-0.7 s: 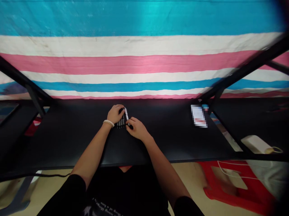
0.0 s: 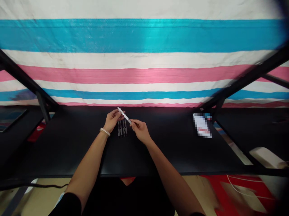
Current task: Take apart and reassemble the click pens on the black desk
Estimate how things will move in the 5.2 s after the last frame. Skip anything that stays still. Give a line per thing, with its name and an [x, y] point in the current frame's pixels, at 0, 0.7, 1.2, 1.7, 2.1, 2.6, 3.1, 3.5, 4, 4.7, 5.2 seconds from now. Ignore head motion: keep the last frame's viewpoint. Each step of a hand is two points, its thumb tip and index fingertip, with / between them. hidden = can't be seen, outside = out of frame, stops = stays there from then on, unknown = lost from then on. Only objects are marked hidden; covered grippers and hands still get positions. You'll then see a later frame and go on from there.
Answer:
white click pen: [125, 116] [120, 117] [120, 117] [118, 117] [118, 116] [116, 116] [120, 117] [120, 117] [119, 117] [99, 121] [96, 120]
left hand: [122, 111]/[122, 110] [117, 112]/[117, 112] [115, 112]/[113, 110] [115, 112]/[113, 110] [114, 111]/[112, 110] [110, 111]/[109, 110] [115, 112]/[113, 112] [115, 112]/[113, 111] [116, 112]/[114, 111] [88, 110]/[93, 111] [101, 119]/[101, 112]
right hand: [131, 122]/[129, 121] [128, 121]/[125, 122] [127, 121]/[126, 120] [128, 122]/[125, 121] [127, 121]/[126, 120] [128, 121]/[127, 121] [127, 122]/[127, 118] [127, 123]/[126, 121] [127, 122]/[126, 125] [130, 120]/[130, 122] [127, 134]/[126, 132]

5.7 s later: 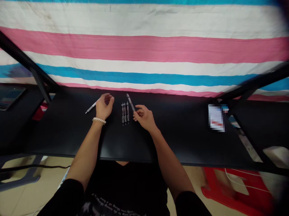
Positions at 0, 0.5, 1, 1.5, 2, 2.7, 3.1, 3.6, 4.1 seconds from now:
clear gray click pen: [131, 104] [125, 105] [125, 104] [126, 105] [128, 106] [127, 105] [126, 105] [110, 109] hidden
left hand: [114, 98]/[111, 95] [120, 97]/[120, 95] [119, 97]/[117, 97] [118, 97]/[117, 96] [118, 96]/[117, 97] [120, 97]/[119, 98] [119, 97]/[118, 97] [103, 91]/[107, 95] unknown
right hand: [133, 112]/[133, 109] [130, 110]/[127, 111] [131, 110]/[130, 106] [131, 110]/[130, 107] [133, 110]/[131, 110] [132, 110]/[131, 108] [131, 110]/[131, 110] [129, 112]/[128, 112] [127, 119]/[127, 118]

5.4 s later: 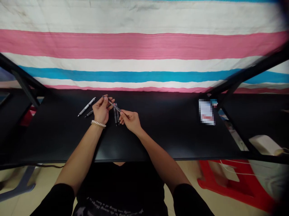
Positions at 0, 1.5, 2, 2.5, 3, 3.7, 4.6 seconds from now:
clear gray click pen: [114, 106] [116, 105] [116, 106] [99, 109] [97, 108] [95, 105] [95, 105]
clear gray click pen: [118, 115] [118, 115] [118, 115] [118, 115] [116, 113] [114, 107] [117, 104]
left hand: [108, 96]/[108, 96] [108, 97]/[108, 97] [109, 97]/[109, 97] [90, 93]/[97, 96] unknown
right hand: [120, 112]/[117, 115] [123, 110]/[123, 108] [122, 109]/[122, 112] [121, 111]/[121, 116] [117, 122]/[117, 121] [119, 113]/[119, 112] [122, 110]/[122, 107]

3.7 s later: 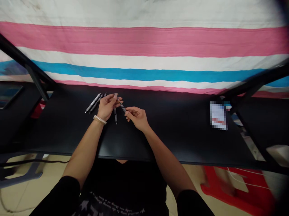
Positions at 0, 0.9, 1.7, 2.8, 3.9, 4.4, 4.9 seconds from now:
clear gray click pen: [121, 105] [124, 102] [123, 103] [105, 107] hidden hidden hidden
clear gray click pen: [116, 114] [116, 114] [116, 114] [116, 114] [125, 103] stops
left hand: [117, 95]/[117, 94] [117, 94]/[116, 95] [117, 94]/[116, 95] [97, 88]/[101, 94] [118, 95]/[117, 94] [117, 94]/[116, 93] [110, 92]/[109, 92]
right hand: [125, 111]/[125, 110] [128, 108]/[129, 105] [128, 108]/[129, 107] [125, 111]/[125, 115] [128, 108]/[125, 107] [129, 109]/[128, 106] [131, 108]/[129, 107]

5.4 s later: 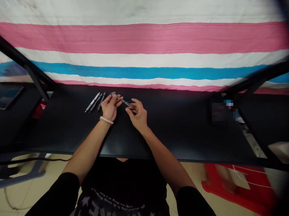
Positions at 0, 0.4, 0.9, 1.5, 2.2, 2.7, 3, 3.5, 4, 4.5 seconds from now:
white click pen: [93, 102] [93, 102] [93, 102] [93, 102] [93, 103] [123, 105] [122, 106] [126, 106] [124, 106] [121, 114]
clear gray click pen: [124, 102] [124, 102] [121, 102] [113, 109] [109, 104] [126, 107] [124, 116] stops
left hand: [116, 94]/[116, 93] [116, 94]/[116, 93] [115, 93]/[115, 92] [110, 91]/[114, 96] [112, 103]/[98, 94] [126, 111]/[123, 100] [124, 110]/[123, 98] [125, 108]/[126, 99] [124, 107]/[125, 104] [123, 105]/[122, 97]
right hand: [128, 107]/[129, 103] [129, 106]/[128, 109] [128, 107]/[126, 112] [130, 106]/[128, 109] [127, 110]/[127, 111] [128, 110]/[127, 111] [128, 110]/[127, 110] [128, 112]/[126, 111] stops

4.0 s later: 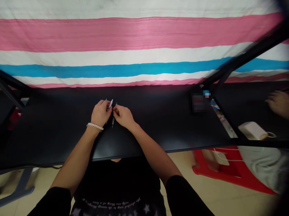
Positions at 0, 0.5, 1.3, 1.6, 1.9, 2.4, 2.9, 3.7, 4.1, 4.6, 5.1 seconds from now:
white click pen: [110, 106] [108, 115] [109, 117] stops
clear gray click pen: [114, 117] [114, 116] [113, 116] [114, 114] [116, 113] [112, 105] [107, 102] stops
left hand: [111, 107]/[112, 104] [110, 105]/[107, 96] [109, 106]/[110, 101] [109, 106]/[109, 101] [110, 106]/[109, 101] [109, 98]/[108, 95] [102, 94]/[101, 91] [99, 94]/[98, 92] stops
right hand: [114, 112]/[113, 111] [114, 112]/[113, 112] [113, 115]/[113, 114] [114, 118]/[114, 118] [116, 119]/[116, 120] [112, 112]/[114, 110] [112, 107]/[111, 110] [112, 108]/[112, 105] [115, 106]/[115, 107] [114, 107]/[114, 105] [113, 106]/[114, 109]

